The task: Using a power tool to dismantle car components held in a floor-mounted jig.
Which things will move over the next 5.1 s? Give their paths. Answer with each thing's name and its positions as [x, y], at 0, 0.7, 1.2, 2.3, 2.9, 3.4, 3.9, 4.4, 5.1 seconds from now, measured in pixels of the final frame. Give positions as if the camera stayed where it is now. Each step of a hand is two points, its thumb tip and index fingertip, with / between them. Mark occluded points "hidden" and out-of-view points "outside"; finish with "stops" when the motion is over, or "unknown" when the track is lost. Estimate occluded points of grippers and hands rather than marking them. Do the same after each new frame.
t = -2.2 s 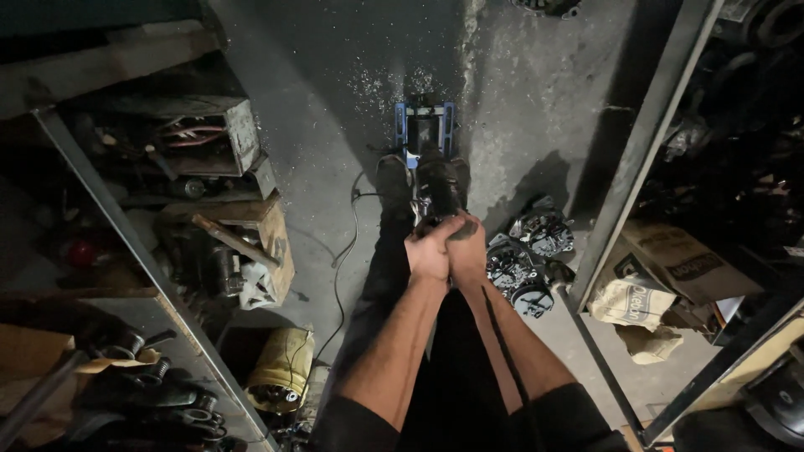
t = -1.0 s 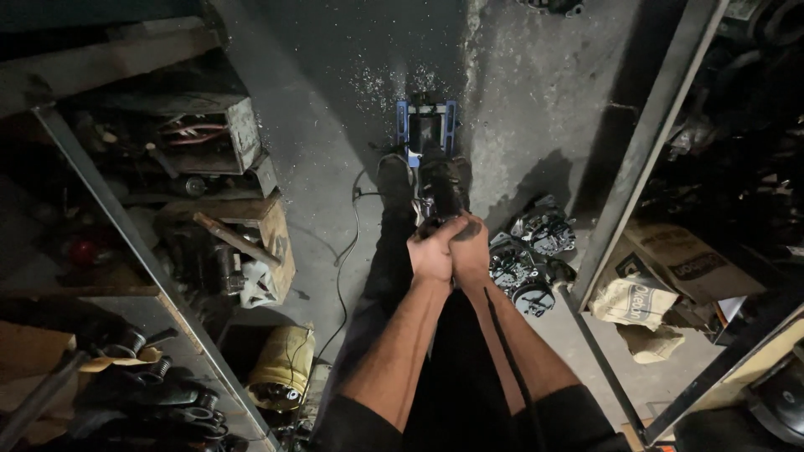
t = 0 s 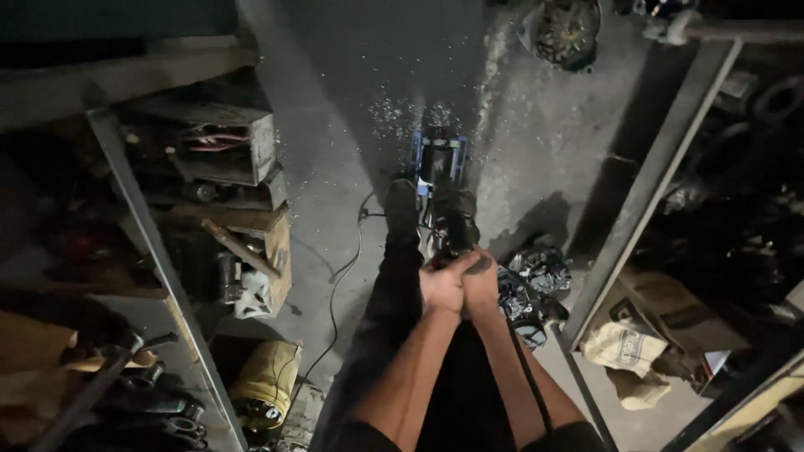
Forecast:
black corded power drill: [455, 234] [428, 232] [442, 237] stops
left hand: [473, 256]/[465, 249] [460, 253]/[442, 250] [473, 257]/[451, 254] [467, 260]/[452, 251] [458, 261]/[444, 243] [459, 255]/[447, 244] [458, 253]/[444, 237] [459, 254]/[445, 245] [460, 254]/[450, 245]
right hand: [459, 257]/[459, 257] [441, 259]/[444, 248] [463, 265]/[459, 262] [445, 258]/[449, 257] [455, 265]/[449, 264] [461, 254]/[458, 255] [455, 254]/[453, 257] [448, 253]/[448, 257] [453, 256]/[454, 261]

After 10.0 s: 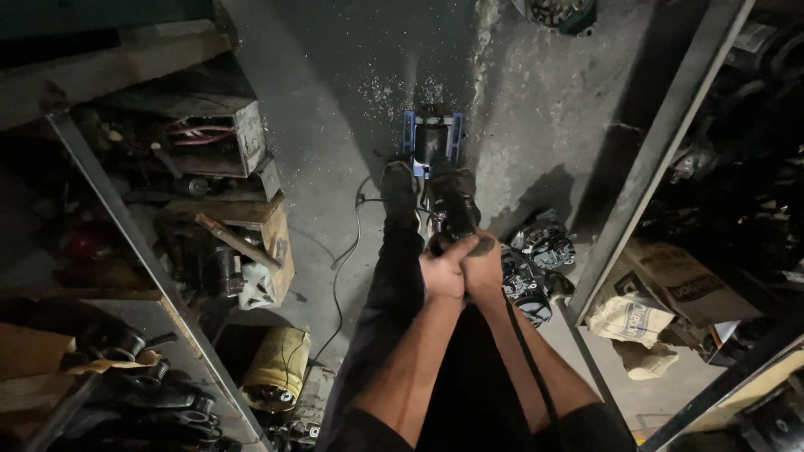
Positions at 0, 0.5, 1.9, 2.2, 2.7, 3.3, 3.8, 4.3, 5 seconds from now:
left hand: [471, 239]/[460, 232] [473, 239]/[464, 235] [490, 269]/[467, 235] [481, 258]/[471, 235] [464, 252]/[454, 238] [479, 250]/[464, 232] [479, 249]/[467, 229] [475, 242]/[466, 228] [474, 241]/[462, 223]

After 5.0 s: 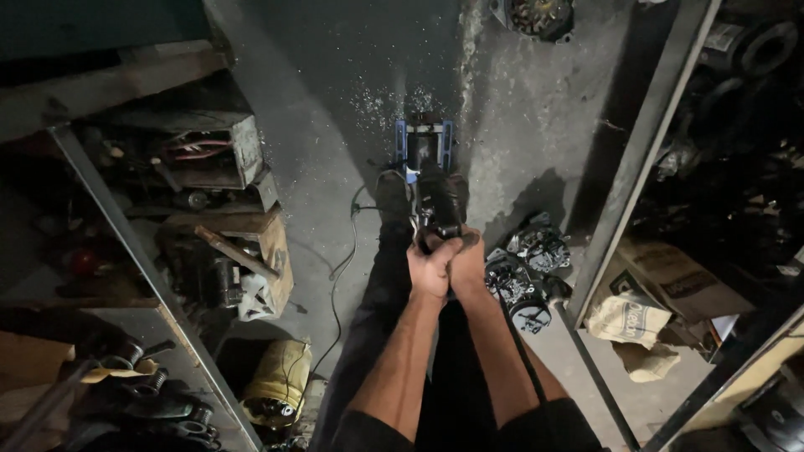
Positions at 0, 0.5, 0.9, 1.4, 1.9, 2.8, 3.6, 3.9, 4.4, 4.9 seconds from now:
left hand: [456, 242]/[446, 226] [448, 240]/[441, 235] [453, 243]/[443, 229] [452, 244]/[444, 234] [451, 246]/[438, 246] [456, 244]/[447, 231] stops

